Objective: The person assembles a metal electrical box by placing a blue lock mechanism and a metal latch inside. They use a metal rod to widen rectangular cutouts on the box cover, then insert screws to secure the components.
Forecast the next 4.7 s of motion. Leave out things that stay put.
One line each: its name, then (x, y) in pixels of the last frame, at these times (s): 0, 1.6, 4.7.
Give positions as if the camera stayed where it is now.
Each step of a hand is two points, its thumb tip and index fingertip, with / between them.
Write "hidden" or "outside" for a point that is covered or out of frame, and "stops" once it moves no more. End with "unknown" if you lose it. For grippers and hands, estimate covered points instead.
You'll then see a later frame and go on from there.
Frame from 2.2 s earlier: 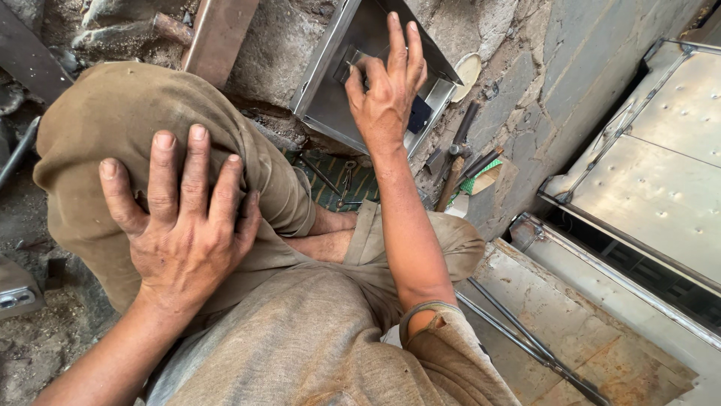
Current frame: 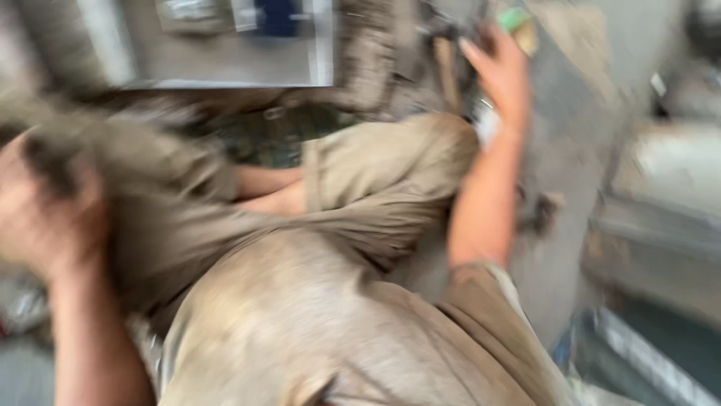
dull metal bracket: (51, 164) hidden outside
left hand: (82, 172)/(38, 151) outside outside
right hand: (463, 46)/(477, 32) (477, 91)/(491, 87) (428, 9)/(423, 14)

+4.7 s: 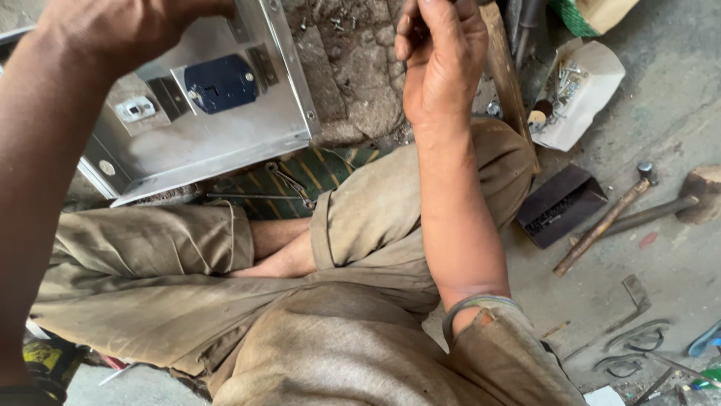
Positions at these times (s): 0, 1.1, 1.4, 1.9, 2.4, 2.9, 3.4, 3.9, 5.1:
thin marking stick: hidden outside outside outside (363, 15) (352, 19) (346, 12) (323, 9) hidden
left hand: (187, 3)/(214, 7) (195, 27)/(236, 30) (193, 34)/(238, 31) (193, 34)/(241, 29) (198, 40)/(237, 28) (204, 37)/(237, 28) (199, 38)/(234, 28) (198, 37)/(228, 30) (200, 36)/(231, 23)
right hand: outside/(427, 9) (390, 5)/(388, 5) (386, 8)/(385, 8) (387, 7)/(385, 8) (382, 21)/(385, 14) (370, 25)/(374, 16) (366, 22)/(363, 8) (348, 19)/(343, 7) (259, 23)/(258, 5)

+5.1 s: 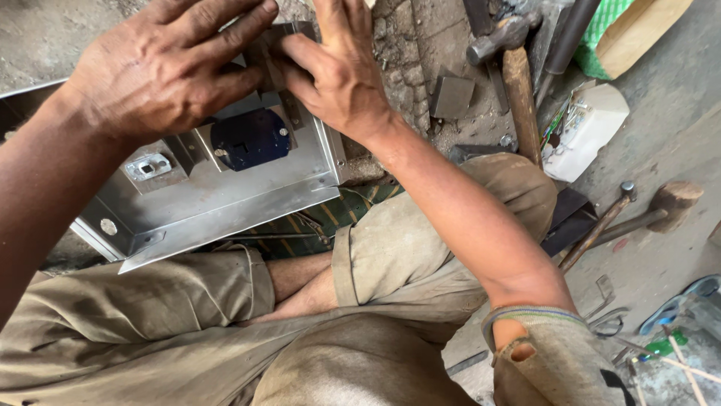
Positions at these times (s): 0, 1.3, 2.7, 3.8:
left hand: (225, 85)/(257, 68) (220, 81)/(254, 72) (224, 84)/(248, 75) (124, 134)/(130, 121)
right hand: (284, 64)/(285, 47) (289, 76)/(290, 57) (299, 76)/(300, 74) (370, 12)/(379, 9)

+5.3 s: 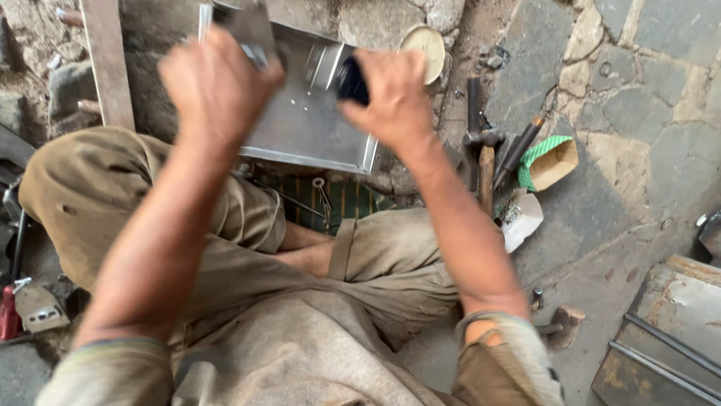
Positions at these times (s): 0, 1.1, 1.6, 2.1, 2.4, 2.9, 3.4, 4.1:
open steel box: (295, 99) (295, 99) (305, 97) (515, 150) (580, 276) (533, 167) (670, 347) (615, 229)
blue lock mechanism: (353, 79) outside hidden hidden hidden hidden hidden hidden
right hand: (344, 101)/(357, 46) (400, 131)/(415, 125) (371, 117)/(378, 91) (545, 221)/(542, 192) (639, 253)/(610, 228) (561, 172)/(542, 145) (560, 334)/(563, 318) (534, 277)/(537, 254)

